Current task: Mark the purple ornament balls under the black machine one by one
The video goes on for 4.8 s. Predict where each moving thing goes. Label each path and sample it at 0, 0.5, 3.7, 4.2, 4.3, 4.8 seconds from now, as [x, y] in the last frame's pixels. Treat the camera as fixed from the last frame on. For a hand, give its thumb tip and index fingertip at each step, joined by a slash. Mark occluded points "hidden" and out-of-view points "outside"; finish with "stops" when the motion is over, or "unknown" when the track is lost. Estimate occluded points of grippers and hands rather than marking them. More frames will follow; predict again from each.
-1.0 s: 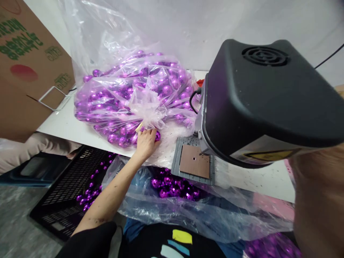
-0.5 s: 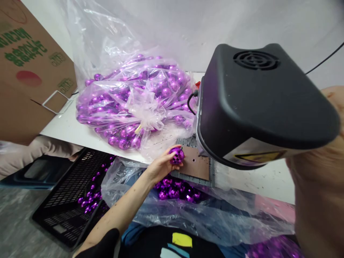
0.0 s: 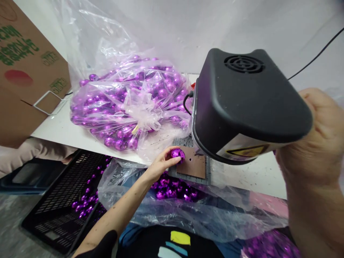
shiny purple ornament ball: [178, 156] [190, 157] hidden hidden hidden hidden
left hand: [180, 157]/[180, 148] [193, 164]/[191, 150] [164, 200]/[163, 178] [155, 133]/[156, 128] [155, 130]/[156, 124] [169, 157]/[172, 146]
right hand: [280, 98]/[268, 113] [291, 96]/[268, 113] unknown

